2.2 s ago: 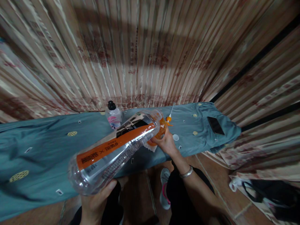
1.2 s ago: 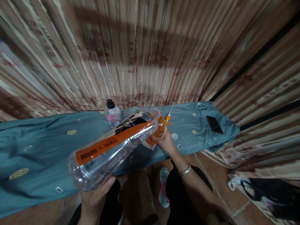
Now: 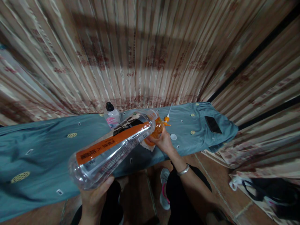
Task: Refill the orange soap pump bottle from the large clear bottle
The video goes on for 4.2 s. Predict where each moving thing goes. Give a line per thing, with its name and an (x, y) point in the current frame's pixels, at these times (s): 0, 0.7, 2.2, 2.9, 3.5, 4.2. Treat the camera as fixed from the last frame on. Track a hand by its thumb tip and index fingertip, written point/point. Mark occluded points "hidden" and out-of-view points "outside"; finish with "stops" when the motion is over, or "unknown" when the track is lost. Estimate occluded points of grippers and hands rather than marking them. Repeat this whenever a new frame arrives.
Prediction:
left hand: (113, 171)/(101, 161) (113, 170)/(103, 160) (109, 173)/(95, 156) (110, 172)/(98, 158) (111, 173)/(99, 161) (111, 171)/(99, 161)

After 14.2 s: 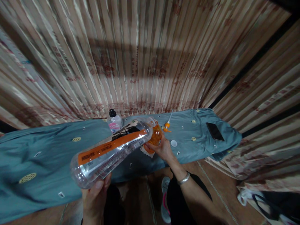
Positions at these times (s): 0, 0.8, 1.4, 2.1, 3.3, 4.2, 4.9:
left hand: (103, 175)/(96, 172) (102, 177)/(94, 184) (102, 179)/(95, 168) (102, 179)/(95, 172) (102, 180)/(93, 170) (103, 179)/(95, 168) (103, 179)/(93, 175)

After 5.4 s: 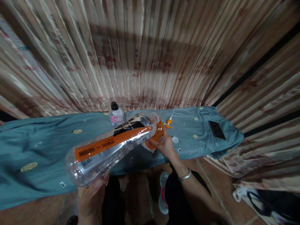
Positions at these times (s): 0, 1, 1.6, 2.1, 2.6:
left hand: (105, 173)/(94, 168) (103, 173)/(91, 165) (105, 171)/(95, 160) (104, 171)/(91, 163) (102, 172)/(93, 161)

